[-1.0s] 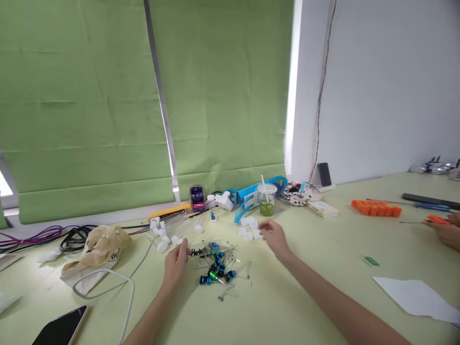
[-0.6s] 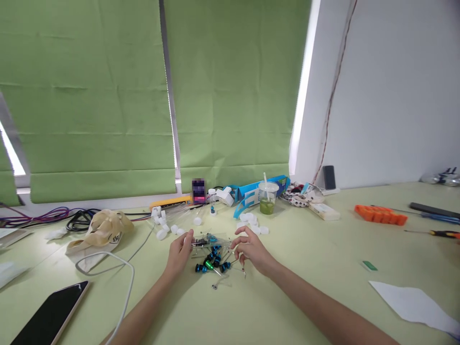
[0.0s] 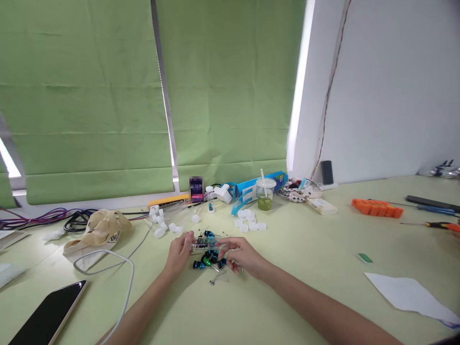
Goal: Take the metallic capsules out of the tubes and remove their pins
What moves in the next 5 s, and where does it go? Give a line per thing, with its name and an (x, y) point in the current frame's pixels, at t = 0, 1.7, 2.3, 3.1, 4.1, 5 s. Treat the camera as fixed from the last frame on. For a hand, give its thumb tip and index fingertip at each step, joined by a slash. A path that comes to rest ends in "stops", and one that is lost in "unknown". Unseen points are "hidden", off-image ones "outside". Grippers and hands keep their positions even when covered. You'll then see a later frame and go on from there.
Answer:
clear plastic tube with white end: (204, 244) (157, 228) (154, 219) (176, 210) (175, 220) (175, 220)
clear plastic tube with white end: (210, 200) (210, 200) (210, 200) (210, 200) (236, 210) (220, 244)
white tube cap: (209, 189) (209, 189) (209, 189) (209, 189) (248, 209) (244, 246)
left hand: (193, 233)/(195, 246) (147, 225)/(156, 230) (152, 227)/(145, 227) (175, 218)/(171, 212) (198, 215)/(192, 211) (213, 248)/(216, 236)
right hand: (231, 261)/(216, 245) (237, 236)/(239, 237) (276, 217)/(275, 216) (216, 192)/(215, 181) (241, 207)/(247, 209) (236, 235)/(232, 242)

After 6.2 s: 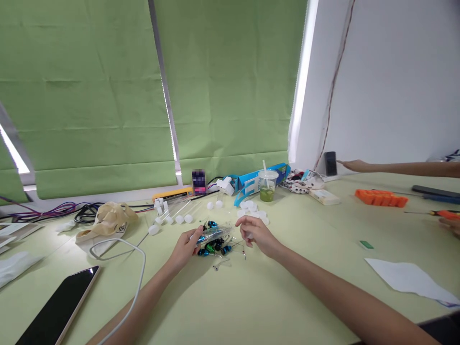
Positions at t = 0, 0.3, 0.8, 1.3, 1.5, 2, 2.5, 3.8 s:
clear plastic tube with white end: (212, 235) (212, 237) (213, 241) (214, 243) (214, 243) (211, 240) (198, 232) (176, 219)
white tube cap: (249, 242) (249, 244) (247, 249) (247, 253) (247, 254) (246, 249) (249, 242) (262, 231)
left hand: (203, 227)/(200, 245) (204, 229)/(202, 247) (207, 236)/(206, 243) (208, 240)/(207, 238) (208, 241)/(207, 236) (207, 242)/(205, 235) (197, 232)/(196, 233) (183, 225)/(176, 223)
right hand: (239, 226)/(237, 225) (238, 239)/(225, 231) (233, 245)/(222, 238) (234, 249)/(219, 241) (234, 249)/(218, 240) (231, 241)/(223, 240) (235, 231)/(237, 236) (250, 223)/(248, 224)

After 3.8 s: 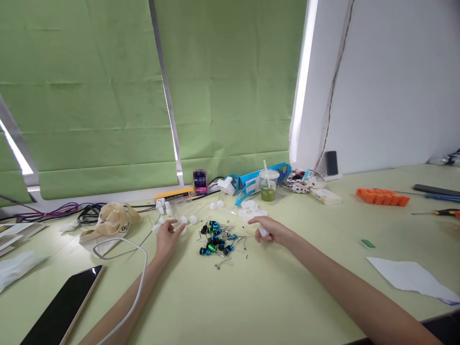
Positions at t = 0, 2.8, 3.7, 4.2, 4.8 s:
white tube cap: (263, 230) (272, 217) stops
left hand: (185, 224)/(178, 222) (196, 241)/(196, 243) (195, 241)/(195, 243) (196, 241)/(195, 244) (193, 233)/(191, 237)

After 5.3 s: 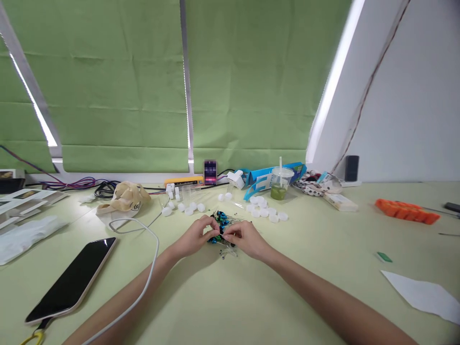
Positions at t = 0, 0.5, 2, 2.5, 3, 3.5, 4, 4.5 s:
blue metallic capsule: (210, 239) (211, 240) (213, 240) (211, 241) (210, 240) (217, 233) (221, 234) (222, 233)
left hand: (219, 231)/(219, 234) (215, 245)/(213, 240) (218, 244)/(218, 243) (216, 248)/(216, 244) (218, 246)/(217, 246) (221, 240)/(226, 234) stops
right hand: (224, 236)/(223, 242) (233, 233)/(233, 239) (231, 229)/(235, 237) (232, 225)/(236, 233) (241, 220)/(243, 226) (229, 237)/(231, 243) stops

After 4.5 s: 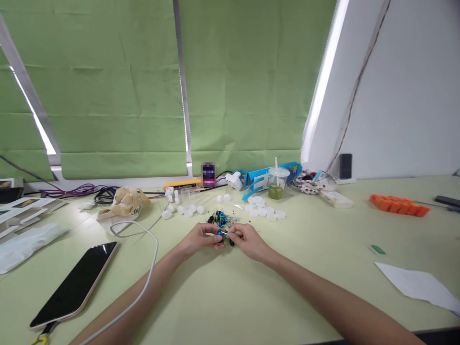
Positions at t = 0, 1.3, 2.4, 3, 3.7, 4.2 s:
blue metallic capsule: (221, 233) (224, 245) (229, 246) stops
thin metal pin: (226, 233) (230, 247) (236, 258) (236, 260) (239, 260) (241, 259)
left hand: (223, 239)/(226, 235) (225, 256)/(227, 246) (230, 249)/(236, 245) (230, 249)/(237, 249) stops
right hand: (229, 235)/(230, 241) (231, 257)/(234, 254) (230, 258)/(237, 257) (231, 255)/(231, 255) (230, 256)/(233, 252) (231, 256)/(233, 251)

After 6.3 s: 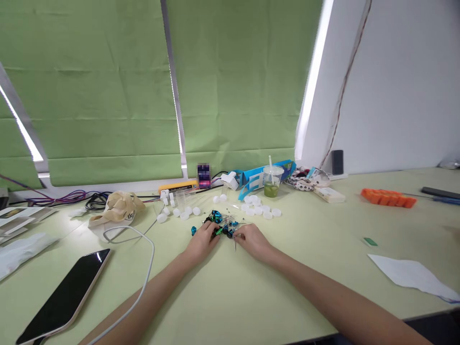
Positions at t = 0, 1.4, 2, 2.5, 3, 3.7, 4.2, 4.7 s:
green metallic capsule: (218, 232) (218, 226) (223, 233) (224, 233) (224, 235) (227, 234) (228, 237) (228, 238)
left hand: (218, 236)/(221, 231) (221, 230)/(216, 227) (227, 236)/(229, 233) (226, 235)/(229, 234) (227, 237)/(230, 235) (226, 236)/(233, 231) (227, 238)/(235, 232) (227, 237)/(231, 232)
right hand: (237, 238)/(233, 242) (231, 234)/(231, 238) (228, 234)/(227, 238) (228, 234)/(228, 239) (231, 237)/(230, 241) (229, 242)/(233, 244) stops

